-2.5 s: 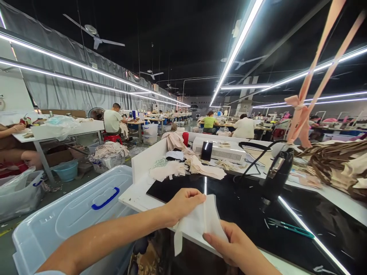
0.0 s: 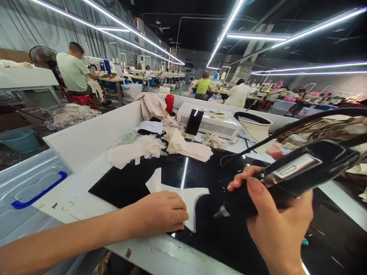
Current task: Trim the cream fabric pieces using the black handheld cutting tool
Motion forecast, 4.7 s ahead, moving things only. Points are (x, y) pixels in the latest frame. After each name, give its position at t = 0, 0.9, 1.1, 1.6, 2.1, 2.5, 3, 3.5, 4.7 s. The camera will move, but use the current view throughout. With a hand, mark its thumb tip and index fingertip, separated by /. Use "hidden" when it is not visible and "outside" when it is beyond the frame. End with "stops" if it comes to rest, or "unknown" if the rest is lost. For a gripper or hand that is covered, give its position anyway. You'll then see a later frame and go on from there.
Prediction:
cream fabric piece: (185, 197) (182, 194) stops
black handheld cutting tool: (287, 176) (275, 202) (271, 201) (268, 201) (264, 201) (260, 200) (262, 200) (264, 197) (264, 195)
left hand: (186, 226)/(183, 223) (196, 228)/(189, 232) (196, 227)/(190, 231) (192, 217)/(192, 223) (186, 220)/(195, 228) (185, 221)/(194, 227) (184, 221)/(194, 226) stops
right hand: (244, 174)/(271, 155) (242, 199)/(263, 174) (239, 199)/(260, 174) (237, 199)/(257, 174) (238, 198)/(257, 176) (236, 198)/(256, 175) (236, 197)/(258, 175) (233, 194)/(255, 173) (231, 190)/(255, 172)

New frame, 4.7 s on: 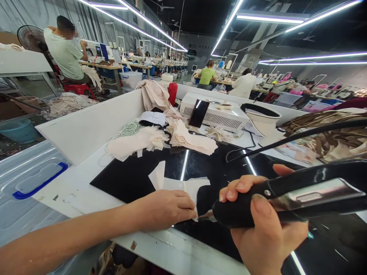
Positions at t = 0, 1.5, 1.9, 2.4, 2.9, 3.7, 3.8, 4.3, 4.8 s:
cream fabric piece: (183, 186) (163, 189) stops
black handheld cutting tool: (292, 196) (314, 178) (326, 179) (323, 181) (333, 181) (324, 187) (322, 186) (331, 190) (336, 188)
left hand: (187, 212)/(196, 219) (211, 209)/(215, 211) (213, 210)/(219, 211) (210, 209)/(217, 213) (209, 209)/(215, 213) (207, 209)/(216, 214) (208, 209)/(216, 212) (205, 207)/(204, 213) (196, 210)/(203, 217)
right hand: (248, 187)/(275, 167) (273, 171)/(295, 158) (278, 174)/(299, 162) (275, 175)/(297, 164) (281, 175)/(304, 164) (276, 179)/(299, 165) (275, 180)/(297, 166) (277, 182)/(304, 167) (279, 179)/(309, 164)

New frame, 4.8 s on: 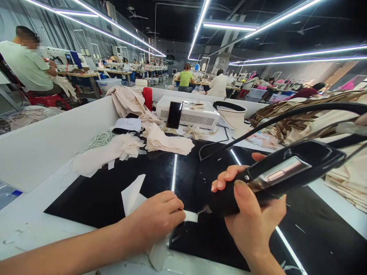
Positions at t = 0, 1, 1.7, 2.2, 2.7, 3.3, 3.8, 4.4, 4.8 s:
cream fabric piece: (138, 199) (138, 202) (137, 202) (137, 202) (137, 202) (137, 201) (141, 202) (143, 203) (147, 208)
black handheld cutting tool: (272, 176) (249, 170) (258, 177) (260, 184) (269, 188) (270, 188) (280, 202) (290, 217) (286, 224)
left hand: (174, 217)/(182, 223) (178, 215)/(179, 223) (176, 214)/(178, 225) (176, 216)/(181, 224) (174, 215)/(177, 226) (175, 215)/(180, 223) (158, 219)/(171, 223) (161, 224)/(171, 228) (185, 258)/(183, 226)
right hand: (231, 175)/(254, 156) (214, 172)/(234, 153) (222, 175)/(241, 155) (225, 184)/(243, 160) (230, 187)/(251, 163) (227, 184)/(247, 163) (229, 196)/(258, 175) (227, 208)/(261, 185) (229, 211)/(260, 188)

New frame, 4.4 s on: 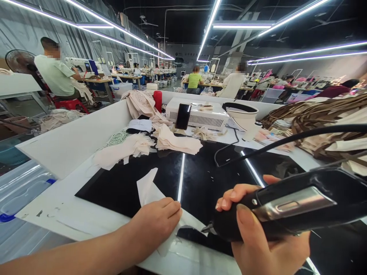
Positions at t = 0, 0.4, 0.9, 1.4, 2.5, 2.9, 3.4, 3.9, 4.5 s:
cream fabric piece: (154, 196) (158, 200) (159, 204) (160, 204) (157, 197) (156, 196) (154, 198) (154, 192) (182, 208)
black handheld cutting tool: (290, 205) (285, 210) (265, 184) (254, 178) (239, 179) (230, 173) (219, 171) (217, 168) (253, 181)
left hand: (170, 215)/(180, 219) (193, 249)/(191, 218) (195, 265)/(193, 222) (194, 265)/(193, 223) (180, 258)/(182, 222) (179, 257)/(181, 222) (180, 245)/(181, 222) (168, 215)/(175, 214) (177, 205)/(174, 205)
right hand: (232, 197)/(265, 178) (233, 199)/(263, 181) (226, 179)/(251, 162) (216, 177)/(238, 160) (204, 179)/(226, 161) (199, 173)/(219, 156) (195, 169)/(214, 154) (197, 166)/(213, 153) (229, 173)/(243, 158)

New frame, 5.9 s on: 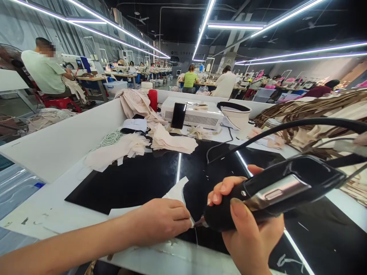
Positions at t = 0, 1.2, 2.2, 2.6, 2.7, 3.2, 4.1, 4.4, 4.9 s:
cream fabric piece: (177, 195) (178, 198) (180, 217) (182, 224) (180, 226) (175, 236) (173, 240) (173, 239) (166, 234)
black handheld cutting tool: (272, 192) (258, 179) (246, 179) (250, 183) (247, 184) (251, 183) (244, 174) (236, 172) (233, 170)
left hand: (187, 225)/(188, 229) (182, 227)/(190, 226) (184, 233)/(191, 226) (179, 227)/(175, 221) (177, 224)/(176, 218) (177, 232)/(183, 218) (176, 232)/(182, 221) (175, 232)/(181, 221) (175, 219)/(176, 214)
right hand: (231, 194)/(250, 169) (222, 178)/(241, 160) (215, 176)/(232, 159) (218, 181)/(235, 162) (217, 181)/(235, 163) (216, 181)/(235, 163) (212, 174)/(231, 157) (207, 171)/(226, 155) (202, 171)/(223, 154)

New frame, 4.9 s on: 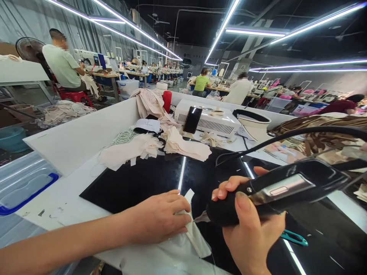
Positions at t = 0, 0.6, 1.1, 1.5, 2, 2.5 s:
cream fabric piece: (179, 246) (167, 241) (165, 244) stops
black handheld cutting tool: (274, 192) (276, 192) (271, 191) (261, 183) (257, 183) (256, 180)
left hand: (188, 230)/(190, 224) (183, 212)/(190, 217) (180, 220)/(186, 221) stops
right hand: (234, 186)/(257, 170) (233, 187)/(255, 171) (232, 185)/(254, 170) (223, 179)/(245, 166) (224, 178)/(245, 163) (223, 175)/(245, 161)

